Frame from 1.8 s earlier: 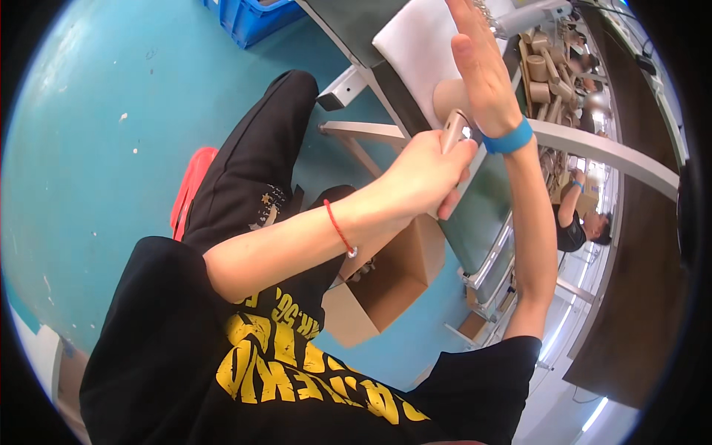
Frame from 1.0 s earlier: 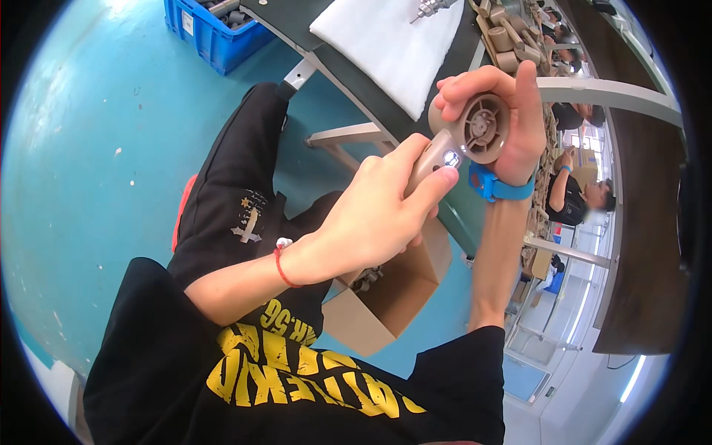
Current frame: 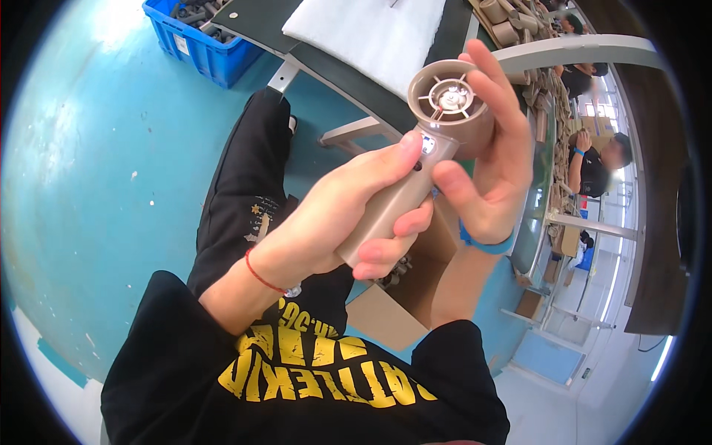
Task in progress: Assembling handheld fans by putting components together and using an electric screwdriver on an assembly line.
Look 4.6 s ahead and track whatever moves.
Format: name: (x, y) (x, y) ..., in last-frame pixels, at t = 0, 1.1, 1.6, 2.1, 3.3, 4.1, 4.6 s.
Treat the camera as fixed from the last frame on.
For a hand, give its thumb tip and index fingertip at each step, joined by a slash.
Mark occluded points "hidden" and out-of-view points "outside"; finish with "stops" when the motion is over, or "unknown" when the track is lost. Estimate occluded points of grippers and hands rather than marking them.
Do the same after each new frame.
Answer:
beige handheld fan with exposed motor: (428, 156) (440, 179) (477, 138) (476, 150) (469, 184) (421, 161) (552, 136)
left hand: (401, 129)/(430, 189) (393, 148)/(448, 221) (418, 131)/(488, 179) (424, 140)/(492, 198) (427, 169)/(480, 259) (445, 193)/(441, 180) (457, 117)/(462, 107)
right hand: (439, 164)/(474, 72) (546, 254)/(539, 183) (360, 217)/(429, 218) (423, 152)/(461, 200) (406, 245)/(436, 250) (391, 234)/(428, 205) (533, 162)/(509, 149)

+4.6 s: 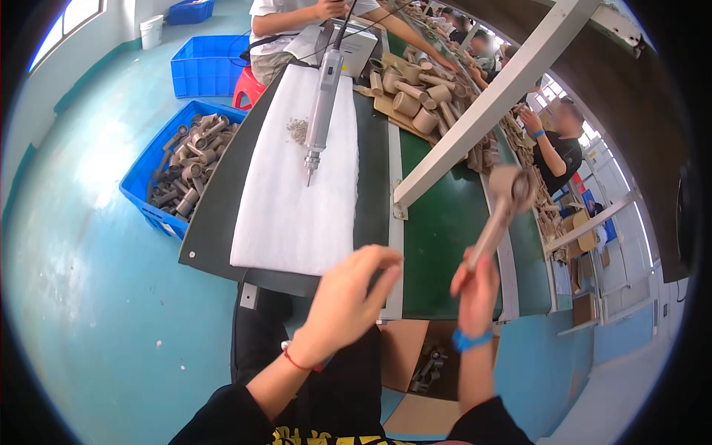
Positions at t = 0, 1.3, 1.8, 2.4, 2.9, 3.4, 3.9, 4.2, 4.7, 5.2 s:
beige handheld fan with exposed motor: hidden (417, 357) (417, 357) (402, 349) (453, 342) (487, 377) (429, 338) (340, 263) (325, 257) (341, 289)
beige handheld fan with black cap: hidden (394, 349) (394, 349) (384, 345) (432, 344) (494, 391) (472, 364) (482, 360) (470, 357) (428, 298)
left hand: (394, 274)/(396, 260) (448, 332)/(456, 328) (495, 321)/(516, 296) (488, 329)/(510, 304) (492, 334)/(517, 310) (471, 377)/(472, 350) (398, 311)/(417, 288) (293, 234)/(321, 212) (281, 230)/(276, 208) (284, 241)/(322, 233)
right hand: (489, 253)/(465, 250) (425, 372)/(422, 373) (372, 353)/(378, 353) (367, 352)/(371, 350) (429, 345)/(422, 344) (486, 410)/(469, 416) (486, 368)/(457, 384) (486, 345)/(481, 351) (476, 356)/(449, 368) (419, 313)/(418, 286)

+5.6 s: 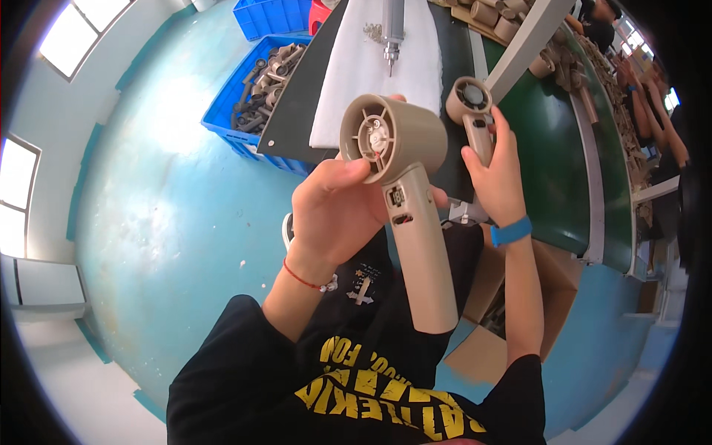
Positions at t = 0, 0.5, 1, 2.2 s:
beige handheld fan with exposed motor: (405, 195) (441, 226) (483, 224) (447, 174)
left hand: (356, 155)/(396, 102) (437, 204)/(437, 124) (495, 220)/(476, 146) (443, 191)/(460, 201)
right hand: (469, 147)/(495, 109) (496, 166)/(500, 146) (481, 266)/(464, 259) (460, 204)/(423, 186)

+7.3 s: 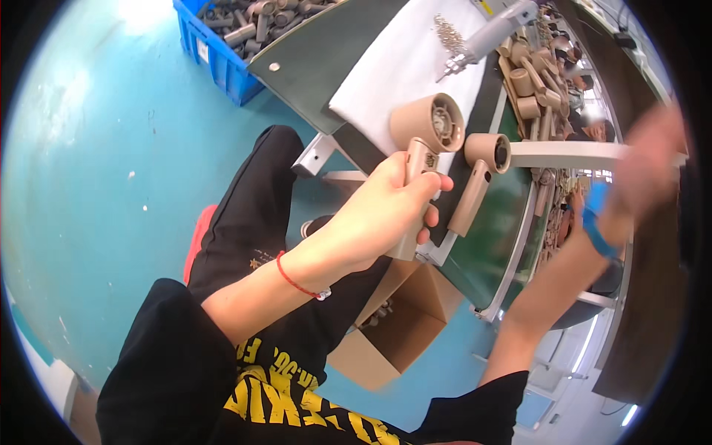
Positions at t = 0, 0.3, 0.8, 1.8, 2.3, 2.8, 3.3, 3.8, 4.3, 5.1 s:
beige handheld fan with exposed motor: (423, 159) (421, 157) (411, 155) (475, 298) (484, 331) (479, 293) (483, 299) (489, 296) (489, 282) (485, 270)
left hand: (433, 179)/(434, 179) (437, 177)/(434, 182) (430, 171)/(432, 187) (466, 306)/(444, 337) (479, 336)/(442, 352) (465, 323)/(448, 300) (438, 332)/(432, 309) (436, 327)/(439, 294) (427, 299)/(444, 266) (439, 311)/(457, 265)
right hand: (466, 79)/(463, 36) (493, 52)/(489, 14) (540, 45)/(478, 6) (582, 234)/(494, 213) (569, 318)/(512, 259) (479, 329)/(531, 226) (475, 329)/(551, 255) (466, 344)/(560, 260) (484, 313)/(556, 239) (509, 270)/(529, 235)

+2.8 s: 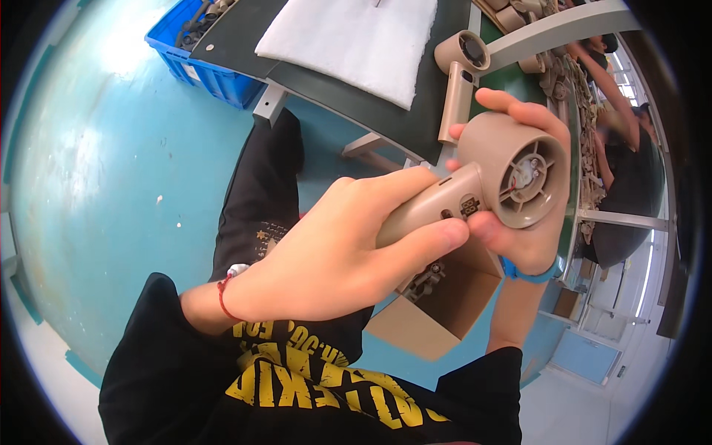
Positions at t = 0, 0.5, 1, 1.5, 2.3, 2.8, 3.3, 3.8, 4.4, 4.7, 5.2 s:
beige handheld fan with exposed motor: (473, 192) (478, 197) (490, 193) (486, 173) (488, 173) (495, 189) (505, 197) (491, 292) (462, 269) (459, 258) (393, 225)
left hand: (463, 237)/(446, 217) (427, 255)/(422, 228) (431, 252)/(427, 208) (421, 221)/(424, 171) (440, 235)/(443, 168) (451, 235)/(464, 178) (453, 304)/(479, 192) (505, 367)/(515, 284) (487, 282)/(467, 280) (488, 256)/(460, 271) (406, 106)/(424, 175)
right hand: (481, 241)/(516, 93) (479, 243)/(554, 116) (475, 270)/(572, 125) (474, 209)/(562, 108) (521, 170)/(543, 131) (525, 187)/(516, 153) (547, 195)/(537, 147) (480, 226)/(473, 173) (386, 277)/(405, 212) (350, 297)/(357, 257) (418, 295)/(405, 220)

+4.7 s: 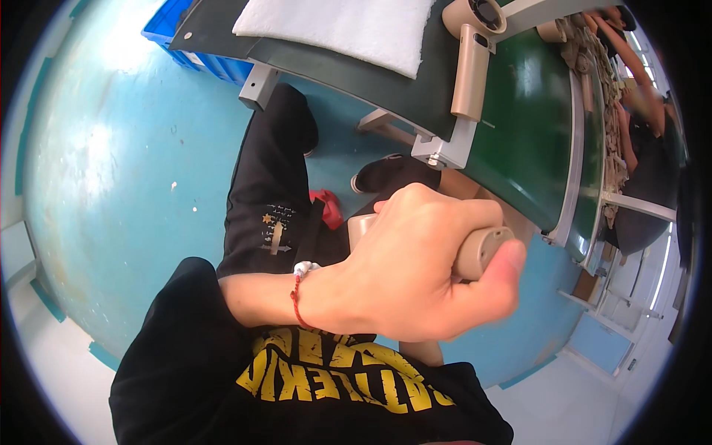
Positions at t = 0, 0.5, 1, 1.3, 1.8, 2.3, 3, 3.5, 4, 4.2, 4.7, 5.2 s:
beige handheld fan with exposed motor: (473, 250) (395, 215) (397, 221) (389, 224) (406, 230) (435, 183) (589, 11) outside outside outside hidden hidden
beige handheld fan with black cap: (473, 50) (473, 50) (473, 50) (473, 50) (473, 50) (473, 50) (473, 50) (473, 50) (473, 50) (473, 50) (473, 50) (466, 68)
left hand: (504, 255)/(472, 268) (406, 76)/(432, 156) (402, 77)/(425, 124) (410, 87)/(418, 126) (434, 112)/(432, 140) (364, 44)/(430, 66) (407, 42)/(407, 37) (400, 43)/(402, 39) (395, 41)/(396, 37) (397, 39)/(398, 35) (400, 31)/(397, 29) (431, 58)/outside
right hand: (358, 284)/(365, 242) (427, 289)/(415, 203) (459, 243)/(403, 208) (455, 243)/(398, 212) (398, 231)/(398, 203) (403, 256)/(441, 190) (599, 21)/(595, 25) outside outside (553, 23)/(561, 26) (509, 33)/(528, 18) (452, 87)/outside

